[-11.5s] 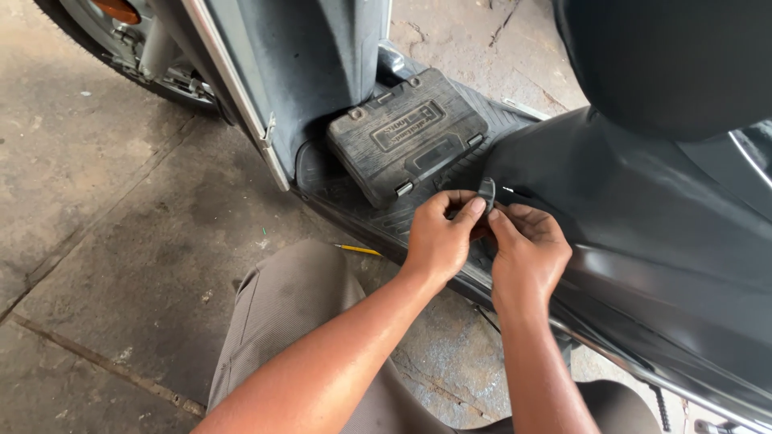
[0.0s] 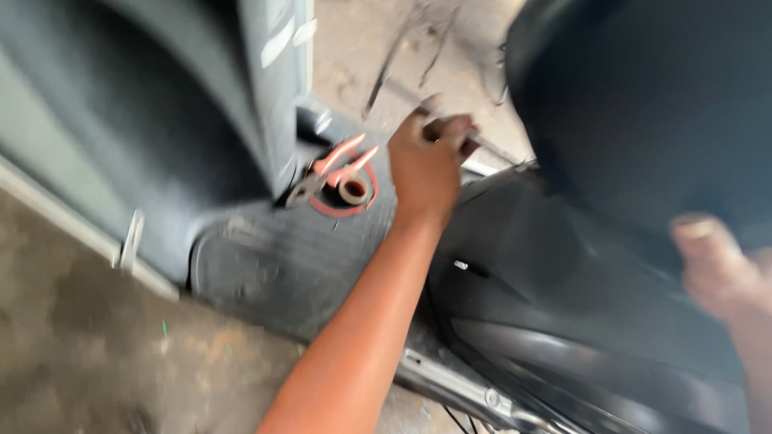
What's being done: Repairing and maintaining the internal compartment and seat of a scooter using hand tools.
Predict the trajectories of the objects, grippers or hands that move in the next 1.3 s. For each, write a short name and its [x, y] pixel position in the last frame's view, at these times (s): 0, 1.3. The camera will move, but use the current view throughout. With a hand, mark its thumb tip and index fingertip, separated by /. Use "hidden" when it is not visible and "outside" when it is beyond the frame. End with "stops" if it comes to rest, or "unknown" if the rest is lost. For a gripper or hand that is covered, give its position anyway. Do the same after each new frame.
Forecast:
metal T-handle socket wrench: [473, 139] [436, 126]
black scooter seat: [645, 115] [695, 110]
left hand: [469, 122]/[466, 108] [453, 123]/[390, 101]
right hand: [705, 215]/[716, 190] [661, 223]/[686, 194]

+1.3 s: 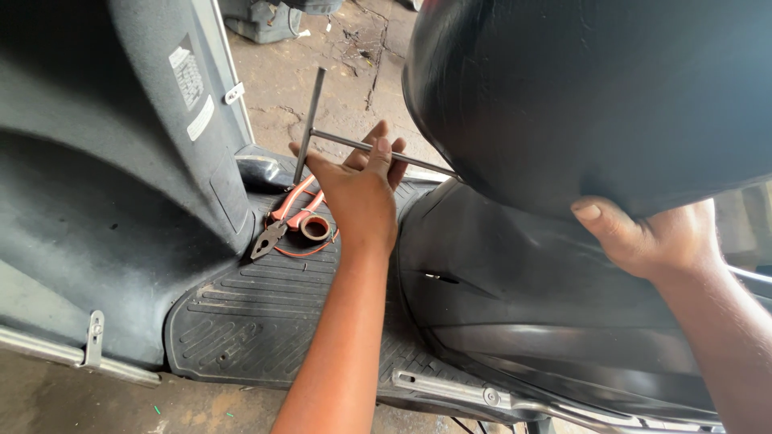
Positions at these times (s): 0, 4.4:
metal T-handle socket wrench: [368, 147] [344, 146]
black scooter seat: [585, 99] [519, 106]
left hand: [381, 142]/[322, 130] [298, 89]/[290, 132]
right hand: [574, 208]/[600, 175] [573, 198]/[581, 178]

